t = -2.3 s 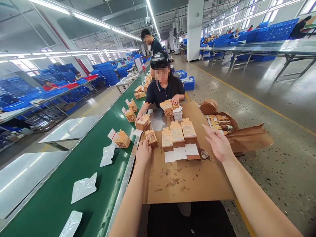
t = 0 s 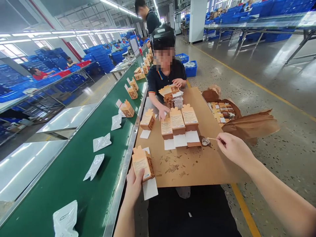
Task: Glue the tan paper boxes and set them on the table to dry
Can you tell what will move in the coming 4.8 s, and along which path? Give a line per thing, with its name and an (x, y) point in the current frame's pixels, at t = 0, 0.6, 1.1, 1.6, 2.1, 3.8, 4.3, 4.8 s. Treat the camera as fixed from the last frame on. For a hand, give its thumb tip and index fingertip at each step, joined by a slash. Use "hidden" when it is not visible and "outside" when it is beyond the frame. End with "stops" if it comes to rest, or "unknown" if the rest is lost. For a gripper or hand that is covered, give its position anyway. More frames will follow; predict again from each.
cotton swab: (212, 139) (206, 141) (211, 154) (172, 173) (186, 169) (220, 153) (208, 142) (206, 157)
tan paper box: (139, 163) (140, 159) (145, 159) (146, 157) hidden (126, 126) stops
tan paper box: (147, 119) (147, 119) (147, 119) (147, 119) (147, 119) hidden (137, 161) (147, 161)
right hand: (214, 140)/(220, 145) (211, 142)/(212, 148) (215, 156)/(215, 163) (176, 173)/(176, 182) (192, 171)/(192, 180) (227, 157)/(226, 163) (212, 144)/(215, 149) (211, 161)/(210, 167)

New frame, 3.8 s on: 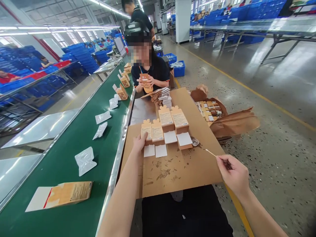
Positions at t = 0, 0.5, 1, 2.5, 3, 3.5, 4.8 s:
cotton swab: (210, 153) (198, 142) (197, 157) (187, 171) (202, 167) (202, 145) (175, 168)
tan paper box: hidden (124, 171) (136, 171) (88, 191) (93, 147) stops
right hand: (216, 155)/(215, 161) (202, 144)/(205, 148) (201, 161)/(201, 167) (193, 174)/(193, 182) (207, 170)/(207, 177) (206, 148)/(208, 153) (181, 170)/(180, 179)

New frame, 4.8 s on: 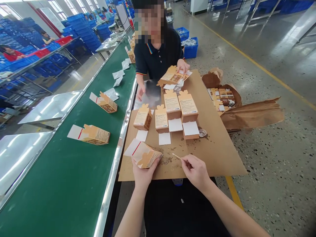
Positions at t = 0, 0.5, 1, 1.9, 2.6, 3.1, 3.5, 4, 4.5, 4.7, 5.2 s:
cotton swab: (177, 157) (185, 158) (190, 155) (211, 139) (206, 140) (162, 163) (176, 160) (178, 162) (186, 158) (186, 158) (210, 156)
tan paper box: hidden (147, 156) (75, 176) (93, 131) stops
tan paper box: (143, 117) (143, 117) (143, 117) (141, 122) (132, 152) (136, 151) (146, 157) (136, 155) (77, 171) (77, 167) (80, 152)
right hand: (183, 159)/(182, 167) (191, 159)/(190, 167) (194, 159)/(195, 164) (218, 142)/(217, 149) (209, 144)/(209, 151) (167, 164)/(168, 172) (182, 163)/(181, 171) (186, 164)/(185, 173) (192, 161)/(192, 168) (191, 162)/(192, 168) (216, 162)/(214, 166)

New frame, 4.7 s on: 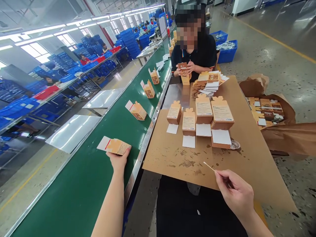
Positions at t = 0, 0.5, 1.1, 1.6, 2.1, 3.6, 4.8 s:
cotton swab: (209, 167) (240, 173) (245, 158) (179, 168) (198, 165) (222, 171) (187, 165)
tan paper box: (118, 147) (155, 94) stops
tan paper box: (174, 113) (174, 113) (162, 124) (163, 146) (169, 155) (138, 126) (138, 126)
tan paper box: hidden hidden hidden hidden (173, 110) (173, 115) (166, 148)
left hand: (130, 148)/(114, 150) (136, 142)/(128, 142) (160, 130)/(159, 129) (169, 154)/(160, 146) (176, 163)/(162, 153) (169, 115)/(169, 117) (173, 157)/(160, 146)
right hand: (216, 172)/(215, 179) (248, 181)/(246, 186) (252, 164)/(250, 173) (182, 171)/(182, 179) (205, 170)/(202, 179) (231, 178)/(228, 185) (194, 171)/(193, 180)

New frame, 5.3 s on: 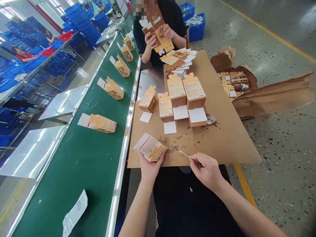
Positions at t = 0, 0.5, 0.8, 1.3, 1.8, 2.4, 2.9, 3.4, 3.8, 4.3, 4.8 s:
cotton swab: (185, 155) (187, 152) (199, 151) (200, 154) (174, 158) (176, 155) (197, 157) (199, 153) (219, 139) (214, 122) (192, 148)
tan paper box: (152, 149) (92, 160) (106, 117) stops
tan paper box: (149, 99) (149, 99) (149, 99) (148, 105) (147, 140) (151, 142) (158, 150) (109, 160) (120, 157) (151, 143) (155, 143)
left hand: (164, 152)/(147, 148) (113, 153)/(93, 162) (112, 152)/(98, 156) (151, 112)/(143, 111) (160, 147)/(149, 140) (165, 148)/(150, 140) (170, 153)/(152, 151) (126, 154)/(119, 147) (128, 154)/(124, 146) (163, 146)/(155, 139) (164, 145)/(155, 138)
right hand: (192, 158)/(192, 167) (194, 155)/(194, 162) (203, 155)/(204, 162) (208, 157)/(207, 166) (182, 160)/(181, 169) (182, 158)/(183, 167) (201, 160)/(202, 167) (205, 156)/(207, 162) (222, 142)/(222, 146) (215, 123)/(219, 127) (199, 150)/(199, 156)

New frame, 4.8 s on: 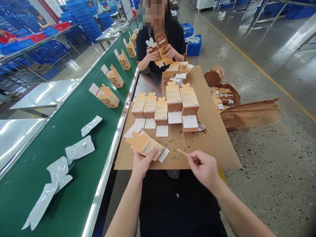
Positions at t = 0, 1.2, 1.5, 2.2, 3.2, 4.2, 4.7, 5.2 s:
cotton swab: (182, 152) (184, 161) (191, 158) (200, 152) (204, 127) (167, 158) (183, 162) (189, 158)
tan paper box: (147, 145) (157, 150) (65, 171) (97, 113) stops
tan paper box: (139, 105) (139, 105) (139, 105) (139, 105) (137, 146) (143, 149) (110, 155) (75, 161)
left hand: (156, 147)/(147, 140) (163, 154)/(146, 151) (102, 157)/(69, 166) (126, 111)/(121, 112) (149, 154)/(141, 143) (152, 153)/(140, 146) unknown
right hand: (188, 154)/(188, 160) (189, 163)/(191, 173) (195, 161)/(197, 168) (206, 157)/(204, 163) (206, 129)/(207, 135) (175, 162)/(174, 171) (189, 164)/(189, 175) (193, 161)/(194, 168)

